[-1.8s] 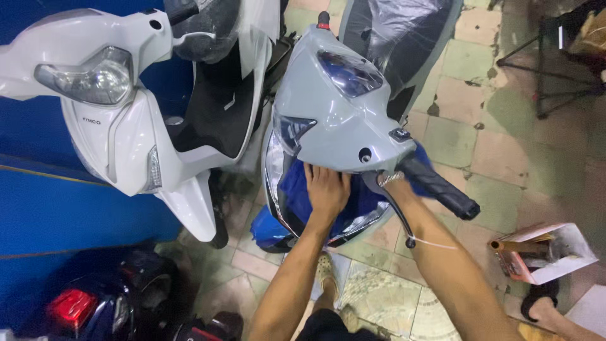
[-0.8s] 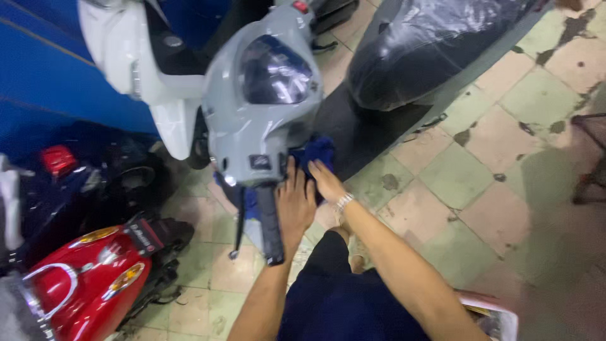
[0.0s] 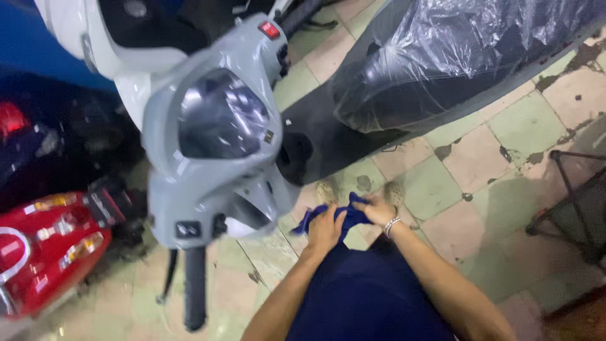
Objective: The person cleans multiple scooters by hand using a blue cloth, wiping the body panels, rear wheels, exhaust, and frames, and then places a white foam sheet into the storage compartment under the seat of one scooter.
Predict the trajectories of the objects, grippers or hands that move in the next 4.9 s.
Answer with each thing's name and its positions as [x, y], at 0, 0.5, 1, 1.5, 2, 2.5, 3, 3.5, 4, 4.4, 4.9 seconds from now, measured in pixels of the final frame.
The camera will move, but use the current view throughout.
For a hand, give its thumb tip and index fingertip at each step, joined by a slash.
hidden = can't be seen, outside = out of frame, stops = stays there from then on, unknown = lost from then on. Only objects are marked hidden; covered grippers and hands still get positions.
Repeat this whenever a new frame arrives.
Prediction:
blue cloth: [341, 215] [389, 206] [371, 162] [366, 170] [371, 168] [338, 156] [320, 172] [343, 158] [407, 123] [383, 144] [330, 130]
left hand: [345, 212]/[336, 208] [405, 216]/[397, 204] [317, 136]/[317, 135] [295, 106]/[291, 103] [350, 185]/[350, 178] [322, 181]/[319, 179] [314, 196]/[312, 194] [341, 171]/[337, 164] [400, 141]/[393, 129] [371, 157]/[370, 148] [322, 167]/[314, 159]
right hand: [354, 203]/[358, 200] [397, 195]/[390, 200] [371, 166]/[371, 161] [368, 169]/[369, 165] [373, 171]/[373, 162] [344, 159]/[348, 140] [312, 185]/[309, 175] [349, 159]/[351, 146] [400, 142]/[409, 133] [373, 161]/[380, 150] [317, 128]/[323, 110]

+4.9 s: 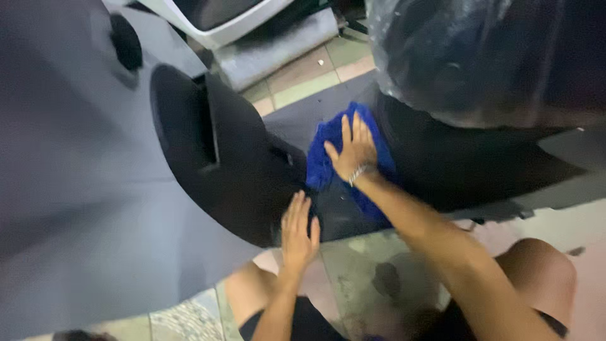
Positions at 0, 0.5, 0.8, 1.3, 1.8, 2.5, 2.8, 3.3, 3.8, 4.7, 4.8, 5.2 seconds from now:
blue cloth: [350, 156] [349, 109] [347, 101] [318, 131] [316, 181] [112, 253] [77, 251] [25, 165] [189, 181] [500, 204] [559, 185] outside
left hand: [315, 219]/[305, 199] [314, 221]/[305, 202] [312, 220]/[303, 201] [313, 221]/[305, 202] [307, 223]/[294, 213] [90, 290]/[33, 257] [21, 257]/[23, 215] outside [208, 261]/[187, 222] [478, 222]/[492, 198] [510, 212]/[526, 190] outside
right hand: [327, 144]/[348, 116] [339, 68]/[367, 51] [322, 108]/[330, 84] [275, 132]/[271, 131] [311, 192]/[308, 173] [133, 275]/[102, 237] [112, 254]/[101, 204] [102, 186]/[107, 99] [210, 214]/[198, 197] [512, 244]/[541, 230] [554, 232]/[603, 222] outside

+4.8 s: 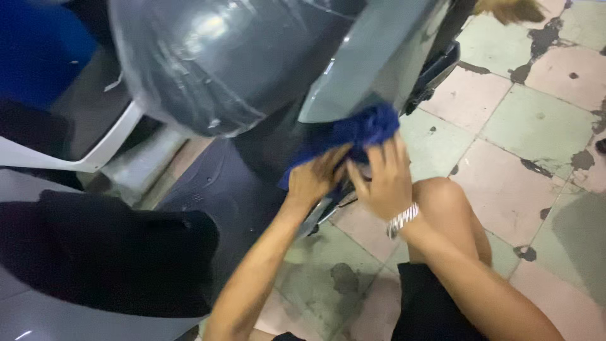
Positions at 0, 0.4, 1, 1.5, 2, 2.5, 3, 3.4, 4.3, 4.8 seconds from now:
blue cloth: [348, 137] outside outside [437, 30] [471, 5] [448, 33] [452, 66] [431, 81] [448, 60] [453, 66]
left hand: [346, 170]/[347, 150] [450, 2]/outside outside [439, 57]/[436, 41] [456, 23]/outside [472, 13]/outside [445, 79]/[443, 53] [412, 108]/[403, 98] [431, 126]/[423, 112] [417, 156]/[411, 150]
right hand: [355, 167]/[370, 146] outside outside [472, 25]/outside [480, 13]/outside [468, 39]/[470, 40] [447, 82]/[453, 77] [423, 94]/[420, 82] [436, 71]/[449, 53] [447, 56]/[469, 38]

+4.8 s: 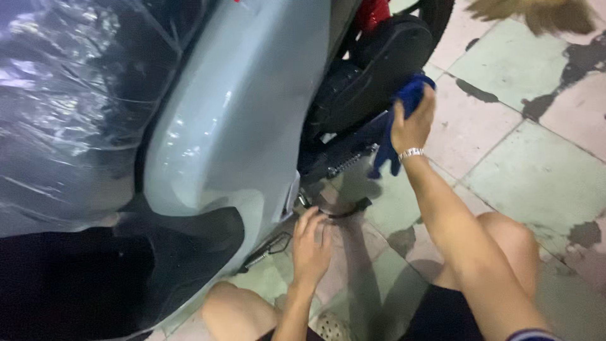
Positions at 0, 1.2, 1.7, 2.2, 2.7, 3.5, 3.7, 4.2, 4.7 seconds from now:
blue cloth: [402, 118] [316, 200] [323, 158] [234, 244] [231, 157] outside outside outside outside
left hand: [327, 229]/[325, 219] [320, 252]/[320, 239] [322, 227]/[311, 212] [206, 272]/[201, 267] [229, 210]/[179, 199] outside outside outside outside
right hand: [396, 105]/[422, 87] [315, 195]/[314, 188] [295, 194]/[296, 170] [240, 265]/[238, 244] [240, 183]/[231, 133] outside outside outside outside

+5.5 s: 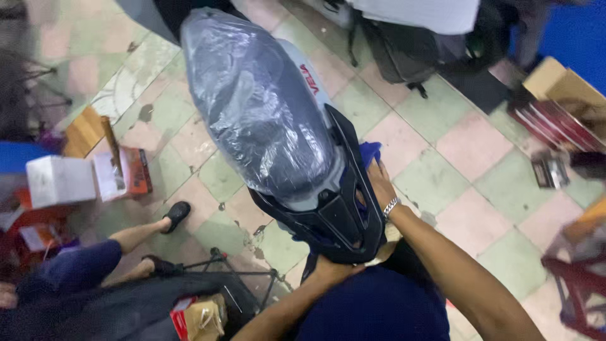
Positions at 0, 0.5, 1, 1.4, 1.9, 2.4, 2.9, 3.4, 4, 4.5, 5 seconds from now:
blue cloth: [367, 159] [357, 167] [364, 157] [365, 150] [377, 182] [410, 199] [341, 220] [345, 238] [283, 222] [340, 221] [339, 176]
left hand: [368, 259]/[367, 243] [393, 206]/[372, 184] [378, 184]/[355, 170] [378, 160]/[354, 153] [390, 232]/[366, 236] [420, 214]/[413, 219] [367, 215]/[338, 214] [380, 237]/[350, 227] [282, 221]/[261, 213] [386, 228]/[353, 213] [360, 147]/[340, 130]
right hand: [356, 186]/[357, 164] [349, 155]/[349, 128] [370, 139]/[371, 133] [370, 138]/[373, 133] [381, 158]/[385, 157] [391, 174]/[388, 170] [384, 211]/[360, 196] [391, 236]/[361, 223] [297, 233]/[275, 211] [392, 223]/[367, 215] [370, 124]/[359, 105]

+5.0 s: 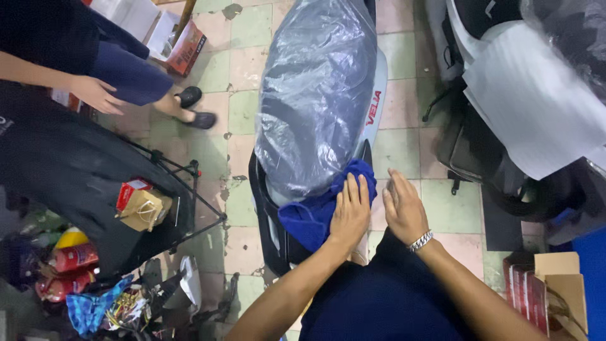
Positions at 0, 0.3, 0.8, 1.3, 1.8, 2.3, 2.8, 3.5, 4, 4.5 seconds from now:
blue cloth: [327, 207] [359, 161] [385, 110] [391, 91] [370, 50] [363, 92] [371, 74] [373, 73] [370, 74] [378, 136]
left hand: [362, 200]/[359, 174] [380, 159]/[377, 137] [392, 133]/[389, 108] [388, 72]/[382, 60] outside [381, 7]/outside [379, 12]/[376, 6] [361, 61]/[359, 59] [393, 77]/[392, 71] [399, 137]/[397, 129]
right hand: [385, 191]/[390, 170] [400, 164]/[403, 146] [398, 129]/[395, 114] [374, 94]/[383, 75] [359, 39]/[357, 30] [350, 72]/[348, 70] [359, 66]/[358, 63] [361, 74]/[359, 69] [356, 89]/[355, 79] [365, 148]/[362, 129]

